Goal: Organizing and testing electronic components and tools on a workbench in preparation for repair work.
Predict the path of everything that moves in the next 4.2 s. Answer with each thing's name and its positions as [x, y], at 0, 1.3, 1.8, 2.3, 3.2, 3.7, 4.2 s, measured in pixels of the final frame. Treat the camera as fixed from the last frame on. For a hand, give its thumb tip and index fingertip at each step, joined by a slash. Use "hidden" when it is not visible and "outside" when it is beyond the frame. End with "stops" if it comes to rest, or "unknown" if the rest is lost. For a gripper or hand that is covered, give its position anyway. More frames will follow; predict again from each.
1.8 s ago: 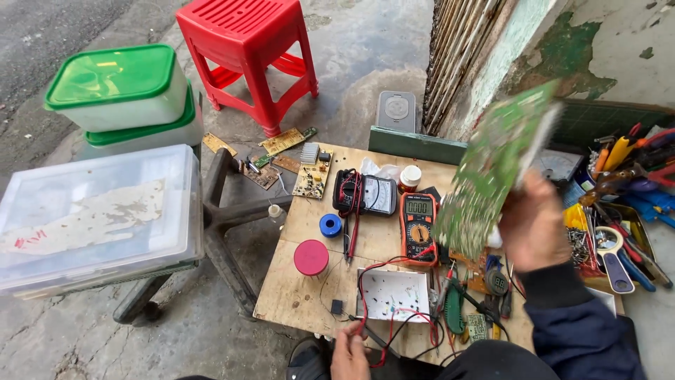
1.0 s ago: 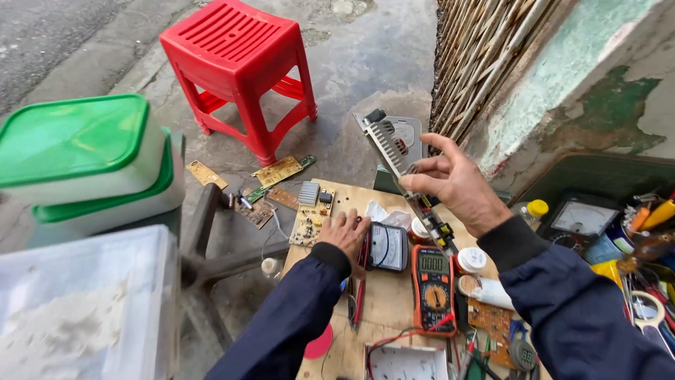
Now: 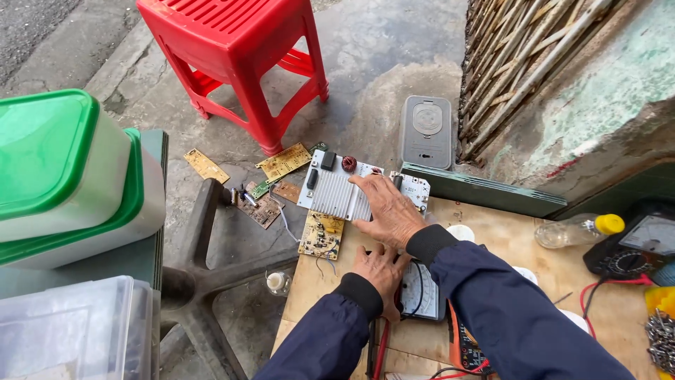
white and green circuit board with heatsink: [359, 190] [378, 224] stops
orange digital multimeter: [464, 346] [464, 346] [472, 321] [493, 316] hidden hidden hidden
left hand: [393, 322]/[409, 252] outside/[426, 345] outside outside unknown
right hand: [357, 220]/[351, 180] [525, 369]/[520, 349] [464, 328]/[504, 300] [473, 342]/[520, 296] outside outside outside

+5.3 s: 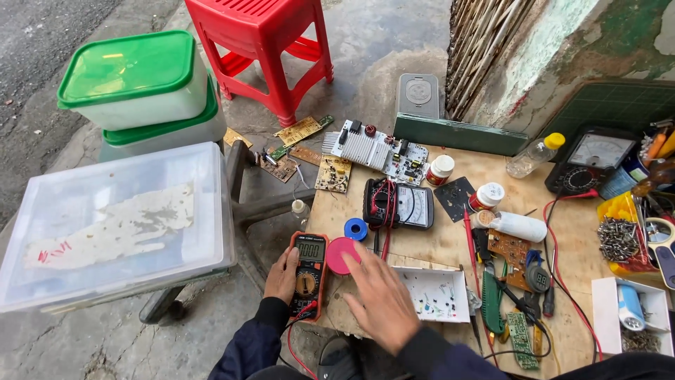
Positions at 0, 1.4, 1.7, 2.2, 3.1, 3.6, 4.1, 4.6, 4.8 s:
jar with pink lid: [342, 256] [591, 256] [605, 257] stops
white cardboard tray of small components: [435, 294] [435, 294] [435, 294] [434, 283] [492, 286] [449, 292] [437, 303] stops
small black box capacitor: [373, 305] [373, 305] [373, 305] [373, 305] [373, 305] [358, 308] [362, 282] [356, 270] [306, 267]
left hand: [295, 249]/[302, 249] [344, 290]/[344, 273] [393, 305]/[379, 284] [384, 303]/[382, 274] [366, 332]/[361, 304] [361, 318]/[354, 302] [363, 292]/[355, 270] [359, 279]/[351, 259] [312, 274]/[301, 242]
right hand: [347, 298]/[346, 256] [575, 256]/[610, 228] [501, 300]/[496, 295] [469, 301]/[477, 274] [523, 297]/[514, 287] [476, 300]/[476, 287] [473, 313]/[474, 296] [510, 307]/[506, 296] [525, 258]/[522, 253]

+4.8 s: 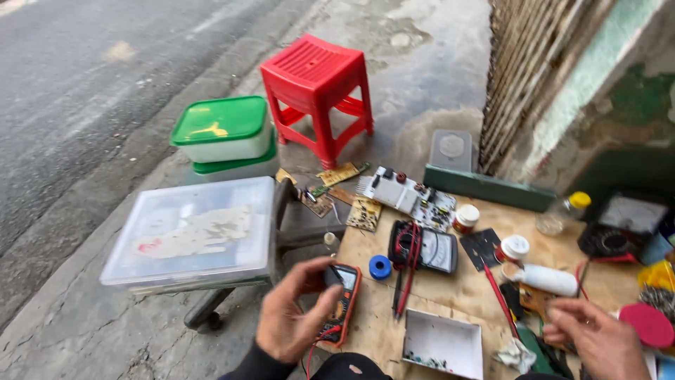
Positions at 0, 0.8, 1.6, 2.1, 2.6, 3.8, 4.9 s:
small black box capacitor: [331, 278] hidden hidden [332, 270] [318, 298] [417, 307] [362, 344]
plastic container with green lid: [223, 129] [246, 136] [465, 312] [424, 329] [368, 369] [427, 348] [431, 344]
left hand: [336, 288]/[330, 261] [171, 120]/[178, 127] [413, 281]/[413, 285] [338, 281]/[334, 262] [323, 310]/[327, 291] [423, 315]/[417, 301] [370, 352]/[364, 332]
right hand: [548, 313]/[547, 308] [231, 115]/[261, 105] [504, 317]/[515, 306] [476, 324]/[480, 314] [399, 328]/[407, 317] [437, 377]/outside [462, 371]/[465, 376]

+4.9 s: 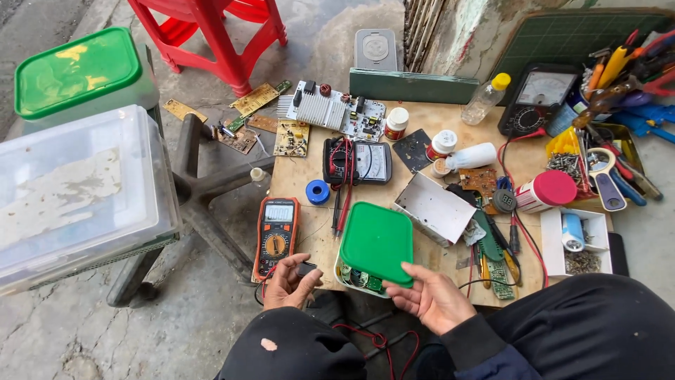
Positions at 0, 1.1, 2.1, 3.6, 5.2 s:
white cardboard tray of small components: [435, 209] [435, 209] [435, 209] [328, 220] [438, 99]
small black box capacitor: [306, 270] [314, 282] hidden hidden hidden
plastic container with green lid: [374, 251] [375, 255] [370, 260] [409, 210] [409, 210]
left hand: [317, 274]/[308, 258] [337, 276]/[329, 280] [330, 265]/[324, 254] [279, 272]/[284, 278] unknown
right hand: [403, 267]/[406, 270] [410, 272]/[418, 274] [378, 298]/[377, 312] [366, 228]/[358, 225] [451, 118]/[450, 118]

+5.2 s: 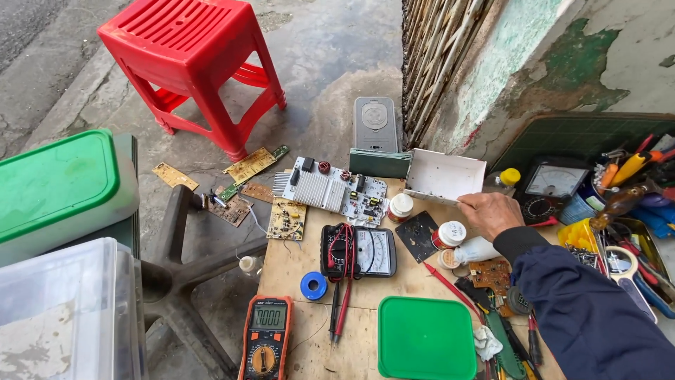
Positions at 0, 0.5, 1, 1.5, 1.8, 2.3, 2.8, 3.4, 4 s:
green plastic lid: [53, 185] [53, 185] [53, 185] [50, 185] [63, 181] [64, 182] [39, 181] [43, 104] [83, 172]
right hand: [461, 204]/[459, 202] [461, 207]/[456, 206] [317, 196]/[307, 177] [78, 148]/[129, 129] [97, 154]/[114, 128] [92, 130]/[98, 115] [76, 121]/[52, 106] [129, 85]/[135, 65] [120, 137]/[109, 105]

